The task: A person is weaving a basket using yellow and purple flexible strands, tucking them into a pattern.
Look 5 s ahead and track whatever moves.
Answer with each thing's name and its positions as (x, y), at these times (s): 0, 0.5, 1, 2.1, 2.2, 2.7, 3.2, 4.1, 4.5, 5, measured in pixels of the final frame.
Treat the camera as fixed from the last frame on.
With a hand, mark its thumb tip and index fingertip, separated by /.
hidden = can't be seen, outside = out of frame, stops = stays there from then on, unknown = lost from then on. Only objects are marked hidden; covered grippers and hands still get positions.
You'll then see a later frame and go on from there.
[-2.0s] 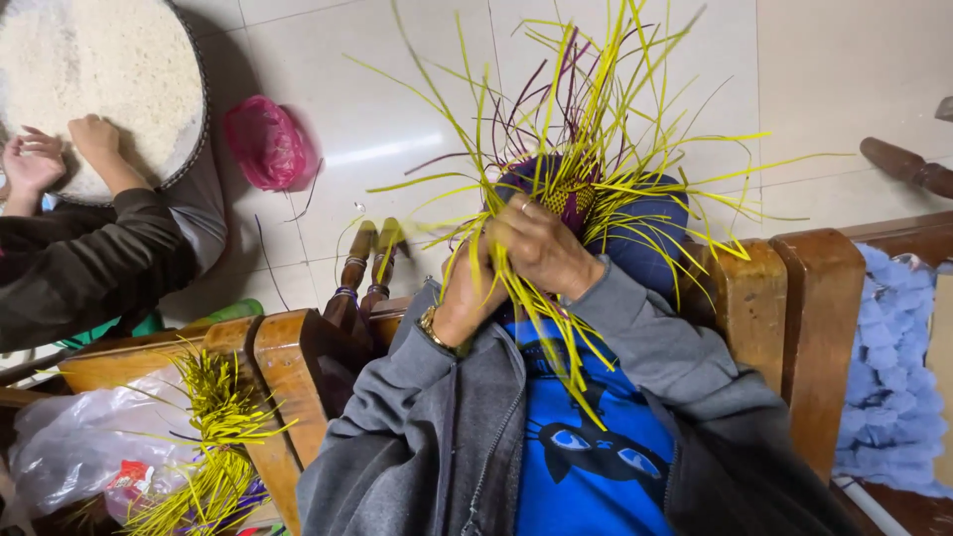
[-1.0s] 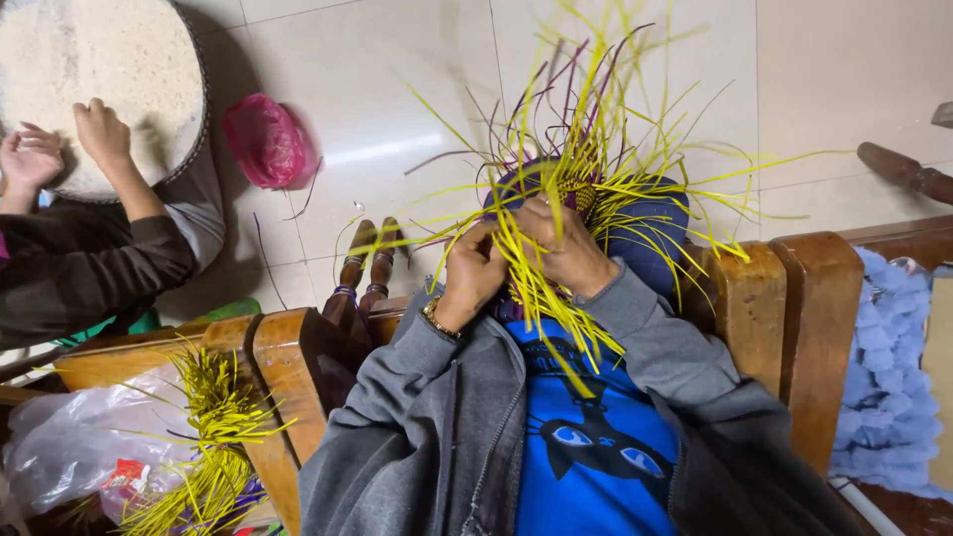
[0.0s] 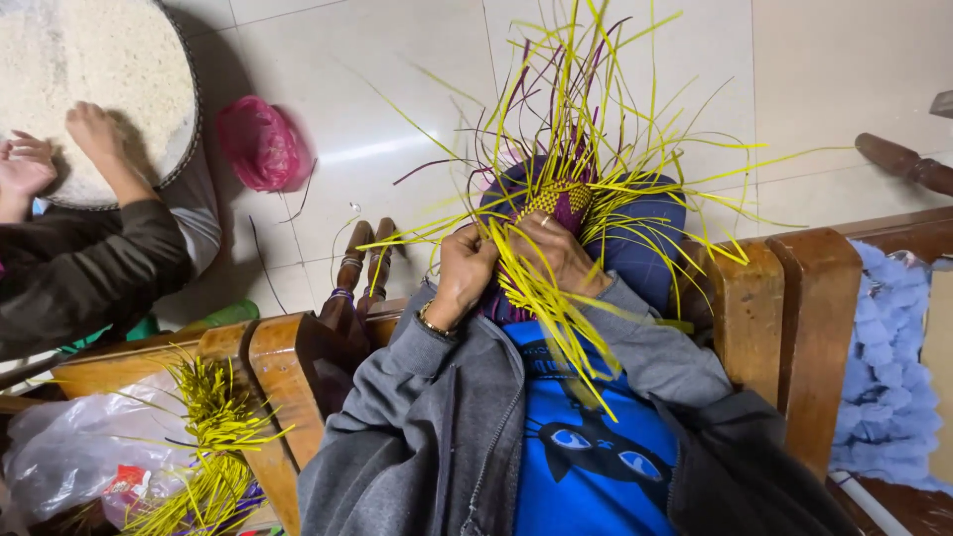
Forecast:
left hand: (490, 241)/(494, 246) (504, 231)/(505, 230) (519, 242)/(505, 245) (538, 226)/(531, 235) (541, 228)/(529, 241) (535, 215)/(526, 217) (528, 216)/(523, 218) (522, 215)/(517, 217) stops
right hand: (506, 250)/(499, 248) (516, 221)/(503, 218) (517, 226)/(510, 231) (533, 224)/(538, 220) (534, 216)/(536, 206) (530, 212)/(531, 202) (535, 209)/(530, 208) stops

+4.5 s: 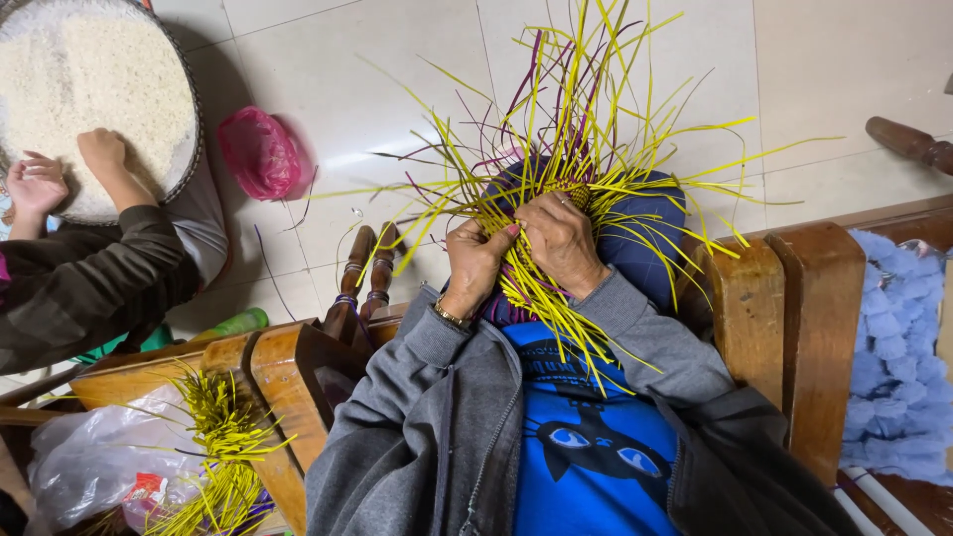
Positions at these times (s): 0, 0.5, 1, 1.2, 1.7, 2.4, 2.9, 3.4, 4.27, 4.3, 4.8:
right hand: (528, 213)/(516, 217) (530, 213)/(517, 218) (529, 214)/(517, 220) (528, 213)/(517, 219) (529, 216)/(518, 219) (529, 214)/(518, 217) (522, 214)/(517, 215) (519, 217)/(517, 220) (496, 255)/(493, 260) (490, 265)/(490, 268) (480, 319)/(484, 313)

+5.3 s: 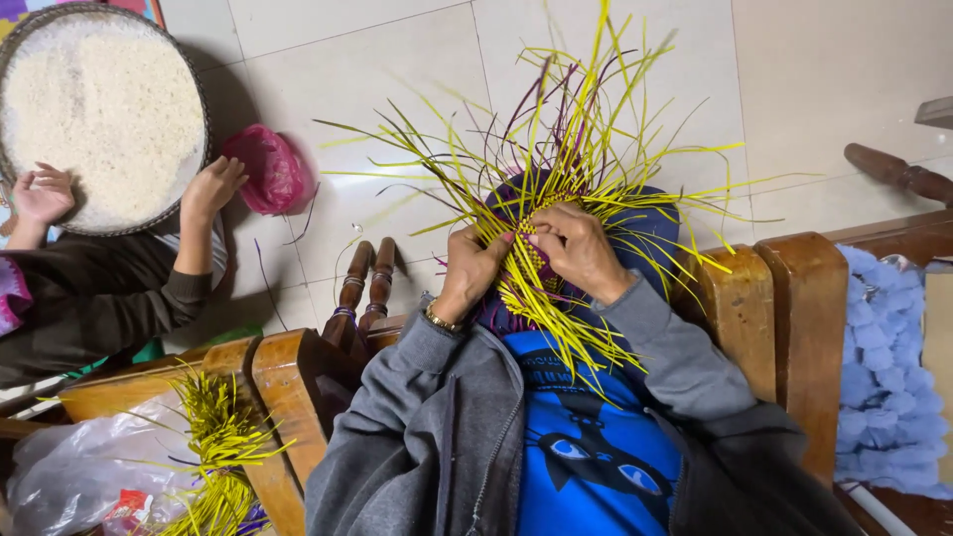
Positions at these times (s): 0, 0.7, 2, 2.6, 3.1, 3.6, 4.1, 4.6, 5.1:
yellow and purple woven basket: (535, 240) (540, 242) (530, 242) (520, 253) (522, 239) (541, 247) stops
left hand: (512, 234)/(513, 236) (509, 241)/(511, 236) (490, 257)/(486, 252) (484, 255)/(493, 255) (497, 252)/(499, 244) (497, 251)/(507, 244) (502, 250)/(509, 246) (506, 248)/(516, 252) (503, 239)/(509, 246)
right hand: (535, 233)/(527, 225) (518, 243)/(515, 240) (535, 254)/(528, 245) (490, 263)/(473, 260) (492, 251)/(487, 242) (502, 249)/(490, 247) (495, 238)/(490, 236) (512, 244)/(498, 248) (516, 255)/(518, 262)

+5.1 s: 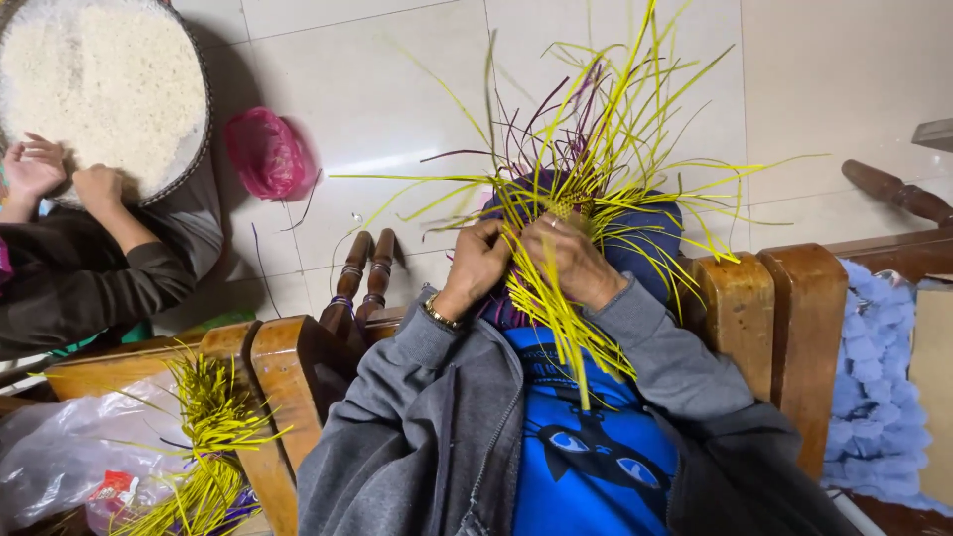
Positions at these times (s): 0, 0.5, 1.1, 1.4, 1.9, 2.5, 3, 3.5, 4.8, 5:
yellow and purple woven basket: (551, 238) (550, 239) (550, 237) (548, 233) (552, 233) (554, 238) (549, 236) (552, 235) (538, 240) (528, 241)
left hand: (508, 234)/(514, 242) (515, 236)/(517, 234) (518, 240)/(522, 231) (511, 233)/(518, 231) (518, 234)/(518, 227) (527, 238)/(526, 237) (520, 228)/(517, 230) (536, 228)/(529, 223) (491, 244)/(487, 249) (481, 244)/(479, 252)
right hand: (523, 250)/(525, 257) (525, 226)/(514, 222) (529, 240)/(528, 239) (532, 248)/(531, 247) (518, 218)/(511, 219) (530, 228)/(519, 233) (514, 281)/(524, 273) (537, 224)/(528, 214) (543, 313)/(526, 287) (545, 317)/(524, 294)

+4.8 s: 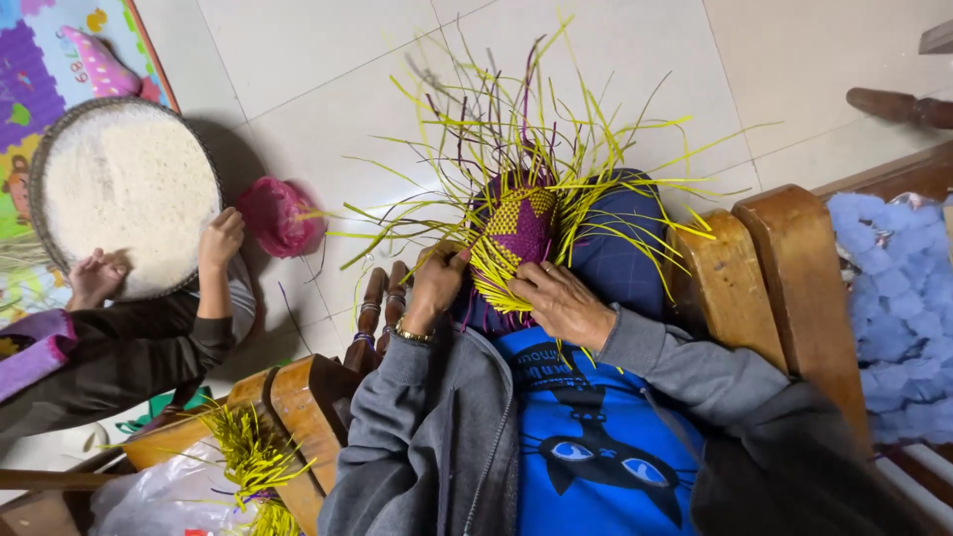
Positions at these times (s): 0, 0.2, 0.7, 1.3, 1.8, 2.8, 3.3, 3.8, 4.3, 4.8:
yellow and purple woven basket: (514, 241) (506, 244) (483, 254) (500, 239) (498, 259) (525, 251) (517, 253) (515, 254) (523, 253) (529, 250)
left hand: (470, 254)/(469, 259) (463, 256)/(464, 264) (436, 276)/(441, 288) (459, 252)/(464, 258) (467, 264)/(469, 262) (495, 273)/(494, 274) (493, 272)/(493, 279) (477, 277)/(483, 272) (495, 274)/(497, 275) (497, 273)/(501, 275)
right hand: (532, 310)/(509, 288) (536, 313)/(508, 294) (529, 311)/(504, 301) (546, 262)/(540, 256) (533, 293)/(533, 262) (482, 259)/(488, 265) (488, 297)/(504, 308) (489, 292)/(493, 303) (504, 279)/(504, 287) (495, 253)/(498, 257)

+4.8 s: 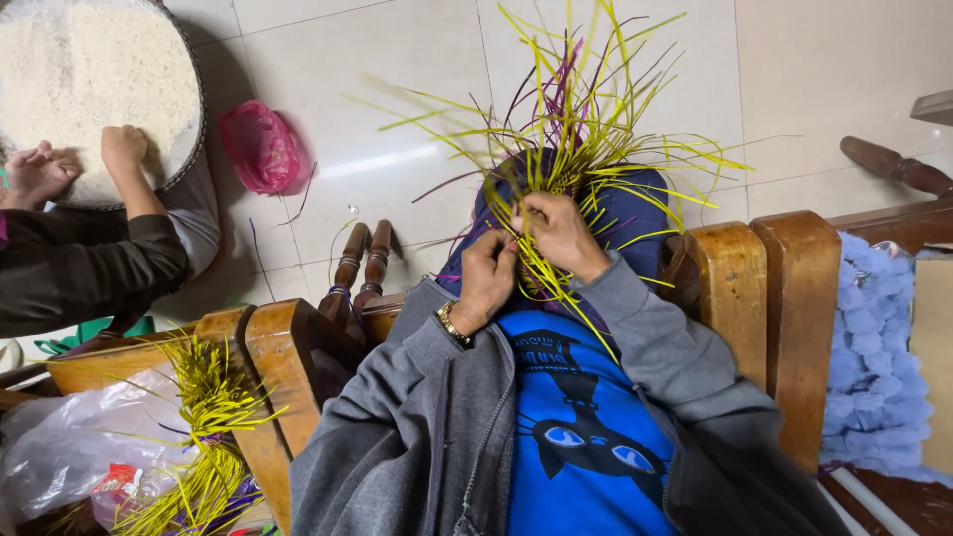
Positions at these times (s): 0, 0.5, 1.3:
right hand: (516, 222)/(519, 227) (523, 251)/(527, 250) (508, 237)/(519, 243)

